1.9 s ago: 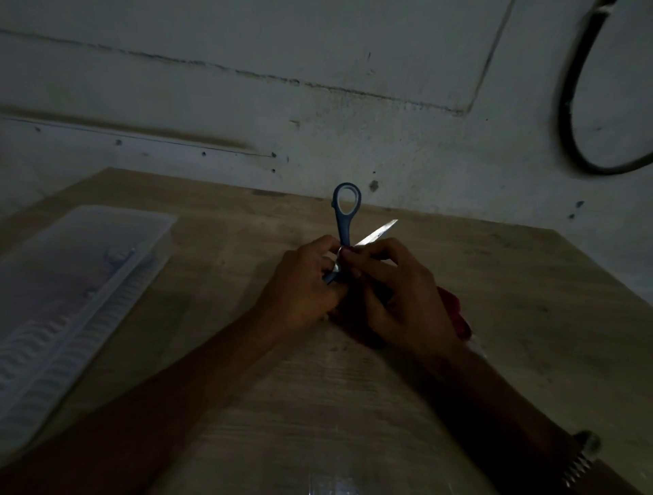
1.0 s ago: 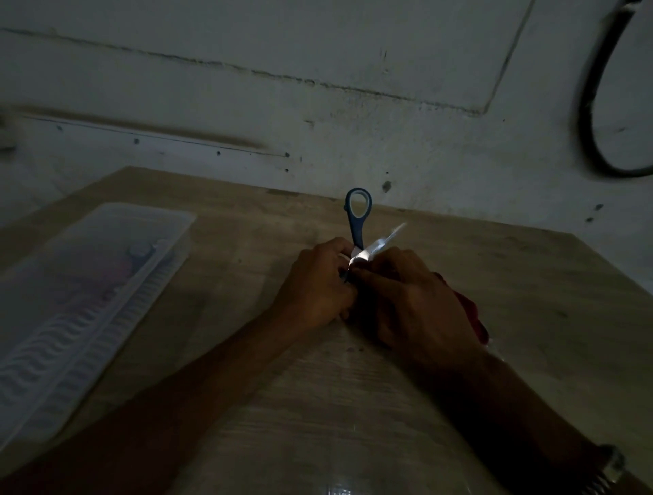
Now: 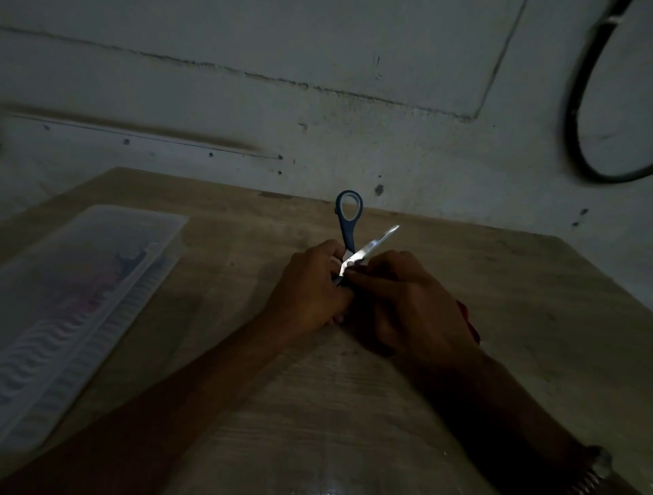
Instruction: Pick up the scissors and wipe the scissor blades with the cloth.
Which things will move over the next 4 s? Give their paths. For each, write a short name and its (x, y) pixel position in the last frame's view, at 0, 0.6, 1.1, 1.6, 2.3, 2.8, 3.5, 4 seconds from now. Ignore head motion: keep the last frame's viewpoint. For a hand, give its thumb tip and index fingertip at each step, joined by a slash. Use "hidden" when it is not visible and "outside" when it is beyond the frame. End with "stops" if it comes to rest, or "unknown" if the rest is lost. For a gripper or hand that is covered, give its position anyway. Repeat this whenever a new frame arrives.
large blue-handled scissors: (351, 262) (352, 264) (356, 261) (349, 262) (357, 270) (346, 266) (351, 242) (299, 207)
red cloth: (464, 318) (381, 321) (384, 311) (398, 285) (388, 317) (415, 277) (377, 326) (411, 334)
left hand: (352, 288)/(355, 265) (368, 291)/(359, 267) (374, 291)/(363, 265) (373, 288)/(356, 264) (379, 299)/(366, 274) (369, 291)/(358, 273) (360, 242)/(352, 249) (306, 205)/(306, 222)
right hand: (356, 303)/(347, 273) (390, 273)/(372, 255) (394, 267)/(386, 237) (421, 252)/(418, 224) (384, 279)/(376, 255) (446, 246)/(441, 228) (367, 267)/(361, 265) (397, 288)/(393, 292)

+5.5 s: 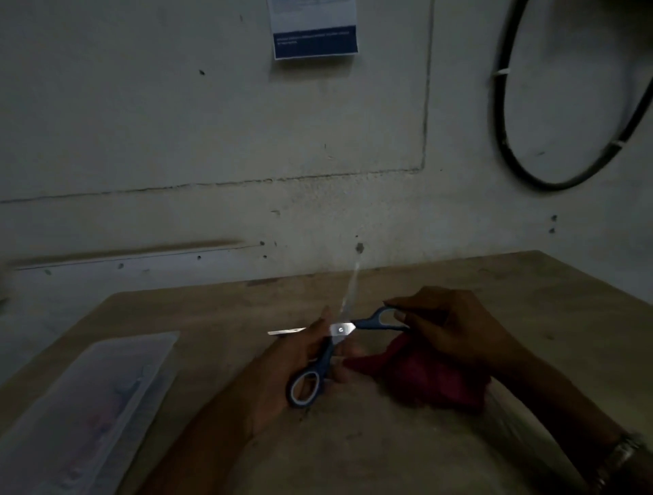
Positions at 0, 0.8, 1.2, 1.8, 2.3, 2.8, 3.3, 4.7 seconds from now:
large blue-handled scissors: (341, 330) (325, 318) (321, 315) (320, 317) (315, 313) (318, 317) (318, 319) (325, 314)
red cloth: (428, 373) (359, 319) (342, 333) (342, 325) (363, 291) (356, 304) (388, 318) (369, 392)
left hand: (328, 313)/(353, 339) (317, 313)/(333, 316) (313, 304)/(331, 315) (312, 307)/(329, 312) (305, 304)/(323, 304) (309, 307)/(333, 315) (313, 305)/(320, 314) (315, 305)/(332, 307)
right hand: (401, 314)/(386, 298) (353, 336)/(343, 285) (343, 336)/(337, 300) (341, 360)/(334, 297) (365, 318)/(365, 282) (362, 324)/(356, 286) (373, 312)/(368, 280) (327, 356)/(324, 348)

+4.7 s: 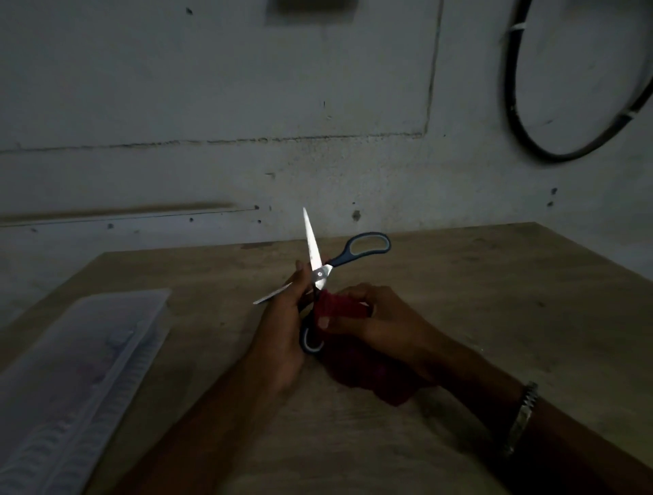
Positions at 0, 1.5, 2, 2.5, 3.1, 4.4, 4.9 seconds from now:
large blue-handled scissors: (320, 275) (318, 274) (308, 274) (285, 269) (288, 267) (317, 294) (326, 302)
red cloth: (362, 349) (368, 345) (369, 347) (364, 341) (359, 341) (375, 336) (372, 341)
left hand: (311, 265)/(328, 268) (319, 271)/(321, 272) (308, 265)/(312, 270) (287, 267)/(291, 270) (288, 266)/(293, 273) (305, 263)/(329, 300) (331, 279)/(347, 302)
right hand: (321, 314)/(319, 306) (339, 299)/(331, 278) (345, 304)/(337, 267) (338, 310)/(335, 285) (330, 317)/(324, 285) (371, 262)/(374, 245) (349, 281)/(350, 254)

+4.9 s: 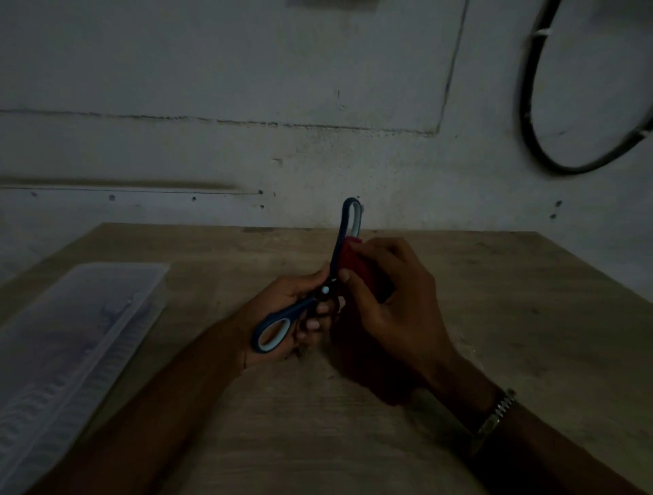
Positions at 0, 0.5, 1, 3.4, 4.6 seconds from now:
large blue-handled scissors: (325, 290) (341, 303) (343, 299) (317, 275) (288, 262)
red cloth: (367, 332) (383, 336) (379, 334) (329, 320) (382, 346)
left hand: (332, 267)/(346, 291) (347, 287)/(350, 313) (350, 285)/(351, 308) (316, 269)/(333, 284) (285, 252)/(318, 257)
right hand: (350, 270)/(353, 244) (385, 243)/(394, 220) (376, 253)/(376, 236) (325, 305)/(313, 276) (282, 343)/(268, 314)

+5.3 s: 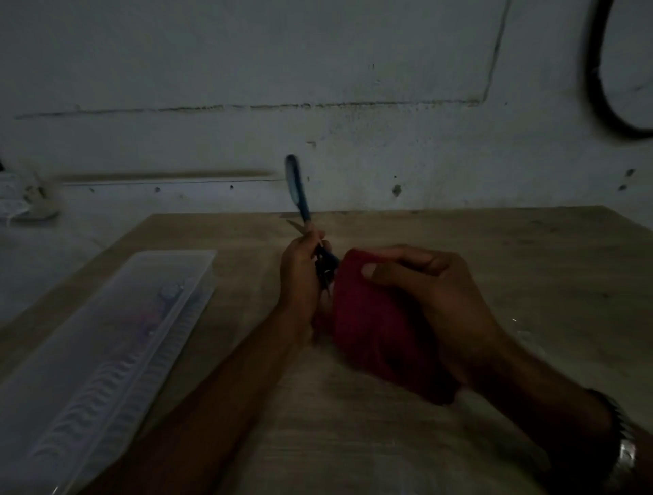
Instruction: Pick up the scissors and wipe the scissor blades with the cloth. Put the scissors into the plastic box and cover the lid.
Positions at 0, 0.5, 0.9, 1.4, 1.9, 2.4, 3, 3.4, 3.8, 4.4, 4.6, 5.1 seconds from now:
large blue-handled scissors: (314, 240) (375, 257) (404, 323) (418, 397) outside hidden hidden hidden hidden hidden hidden outside
red cloth: (383, 327) (598, 290) (638, 348) stops
clear plastic box: (122, 362) (122, 362) (122, 362) (122, 362) (122, 362) (122, 362) (320, 363) (371, 385) (376, 376) stops
clear plastic lid: (110, 342) (110, 342) (110, 342) (110, 342) (110, 342) (110, 342) (316, 354) (367, 351) (144, 366) (147, 399) (115, 418) (115, 418)
left hand: (316, 228)/(330, 240) (372, 246)/(371, 261) (422, 308)/(405, 280) (388, 278)/(390, 294) (385, 348)/(385, 350) (57, 336)/(60, 319) (313, 358)/(284, 330) (349, 312)/(326, 314) (65, 283)/(172, 314) (138, 346)/(128, 333) (230, 347)/(235, 360) (318, 342)/(317, 322)
right hand: (368, 274)/(358, 257) outside (505, 298)/(503, 258) (389, 381)/(450, 315) (490, 412)/(504, 392) (264, 423)/(284, 408) (356, 363)/(350, 349) (423, 338)/(433, 302) (62, 456)/(77, 392) (348, 337)/(344, 318) (482, 356)/(521, 356) (504, 353)/(518, 355)

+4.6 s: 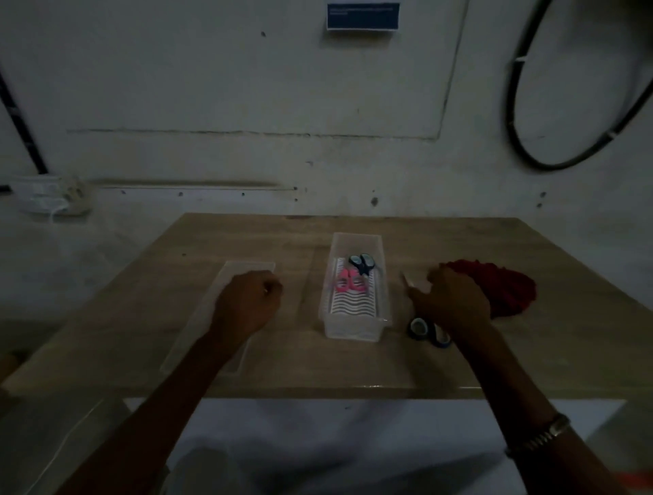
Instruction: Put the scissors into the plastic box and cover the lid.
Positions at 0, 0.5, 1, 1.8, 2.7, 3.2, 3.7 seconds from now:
large blue-handled scissors: (422, 314) (443, 294) (357, 298) (352, 293) stops
clear plastic box: (355, 288) (355, 288) (355, 288) (355, 288) (355, 288) (355, 288) (326, 293)
clear plastic lid: (219, 311) (219, 311) (219, 311) (227, 313) (358, 266) (363, 281) (326, 277)
left hand: (278, 285)/(278, 293) (327, 280)/(325, 274) (331, 284)/(327, 277) (214, 293)/(204, 323) (335, 278)/(327, 257) (351, 298)/(336, 277) (321, 268)/(305, 251)
right hand: (411, 288)/(432, 290) (423, 288)/(431, 290) (346, 287)/(359, 276) (245, 324)/(257, 296) (405, 282)/(389, 247) (410, 309)/(390, 276) (344, 268)/(349, 254)

